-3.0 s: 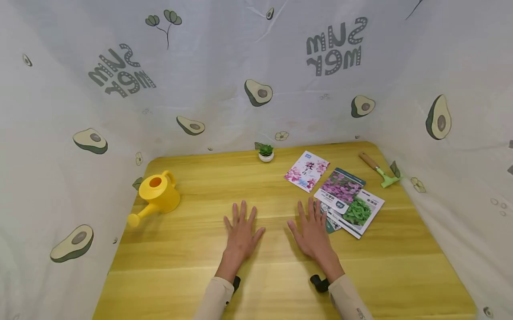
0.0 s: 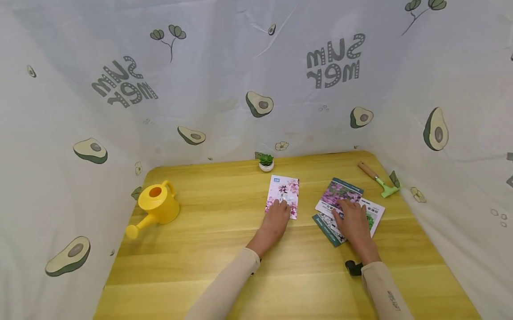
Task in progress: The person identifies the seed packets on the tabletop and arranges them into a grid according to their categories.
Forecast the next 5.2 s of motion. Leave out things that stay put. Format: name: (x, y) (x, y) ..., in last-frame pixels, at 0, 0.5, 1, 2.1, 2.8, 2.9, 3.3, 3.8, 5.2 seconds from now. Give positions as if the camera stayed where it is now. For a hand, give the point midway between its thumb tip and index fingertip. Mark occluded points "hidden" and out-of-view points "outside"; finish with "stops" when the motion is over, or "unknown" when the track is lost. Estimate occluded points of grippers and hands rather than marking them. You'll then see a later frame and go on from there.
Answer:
pink cherry blossom seed packet: (283, 196) (279, 199) (273, 202) (254, 216) (247, 225) (246, 225) (246, 226) stops
purple flower seed packet: (339, 200) (339, 200) (339, 200) (339, 200) (340, 203) (339, 203) (335, 205) (328, 207) (311, 213)
left hand: (295, 213) (296, 215) (290, 218) (271, 235) (264, 243) (264, 243) (263, 245) stops
right hand: (346, 207) (347, 207) (348, 206) (348, 208) (348, 210) (347, 210) (343, 213) (336, 214) (320, 221)

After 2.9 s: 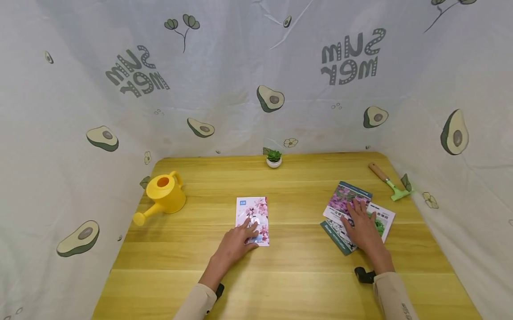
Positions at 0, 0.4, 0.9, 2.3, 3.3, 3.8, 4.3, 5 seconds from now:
purple flower seed packet: (347, 204) (342, 206) (335, 207) (318, 213) (309, 216) (305, 218) (301, 220) (295, 225)
right hand: (355, 212) (351, 214) (343, 215) (326, 221) (318, 224) (314, 226) (310, 229) (304, 234)

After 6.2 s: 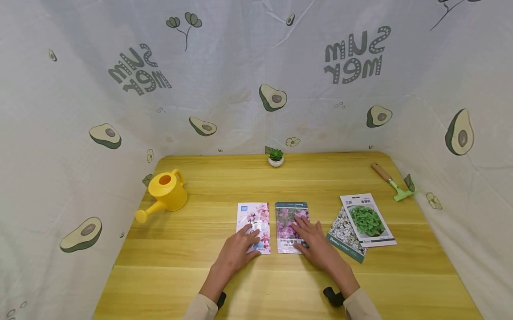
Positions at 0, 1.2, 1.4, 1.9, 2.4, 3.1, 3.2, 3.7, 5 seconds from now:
white flower seed packet: (350, 232) (350, 232) (350, 232) (350, 232) (350, 230) (351, 229) (351, 229) (346, 223) (340, 207)
green lettuce seed packet: (367, 220) (367, 220) (367, 220) (367, 218) (373, 220) (388, 226) stops
left hand: (269, 248) (314, 237) (336, 249) (367, 266) (364, 267) (362, 266) (362, 266) (360, 257) (356, 237)
right hand: (302, 236) (335, 215) (351, 217) (367, 222) (374, 222) (389, 225) stops

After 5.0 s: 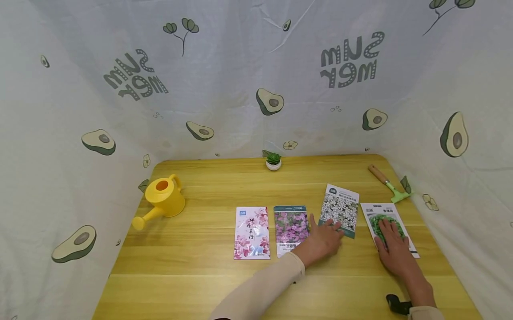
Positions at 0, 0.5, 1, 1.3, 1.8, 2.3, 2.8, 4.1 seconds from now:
white flower seed packet: (339, 210) (335, 203) (329, 195) (324, 192) (317, 189) (310, 187) (305, 186) (295, 197)
left hand: (355, 239) (351, 232) (344, 223) (339, 218) (333, 214) (326, 212) (322, 211) (311, 213)

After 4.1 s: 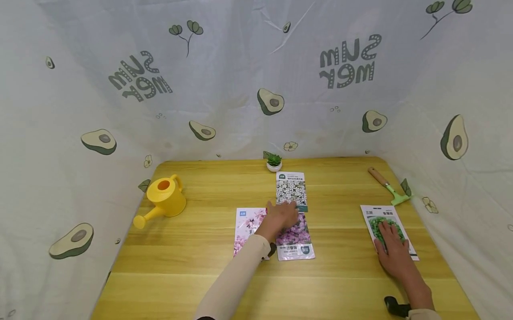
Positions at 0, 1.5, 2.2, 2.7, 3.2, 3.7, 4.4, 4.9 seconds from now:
white flower seed packet: (292, 191) (269, 188) (258, 188) stops
left hand: (307, 207) (283, 203) (271, 202) (270, 203) (270, 211) (261, 227) (262, 234) (263, 233)

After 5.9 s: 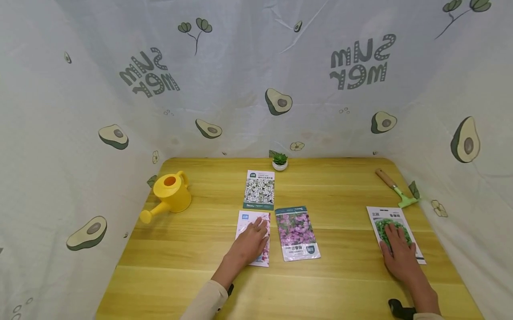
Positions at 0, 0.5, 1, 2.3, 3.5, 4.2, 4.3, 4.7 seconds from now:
green lettuce seed packet: (394, 235) (394, 234) (390, 231) (371, 222) (346, 207) (333, 198) (331, 198) (323, 195)
left hand: (276, 237) (278, 232) (297, 238) (302, 253) (278, 229) (269, 220) (268, 217) (267, 210)
right hand: (395, 233) (395, 233) (392, 232) (371, 224) (348, 210) (335, 201) (333, 200) (326, 197)

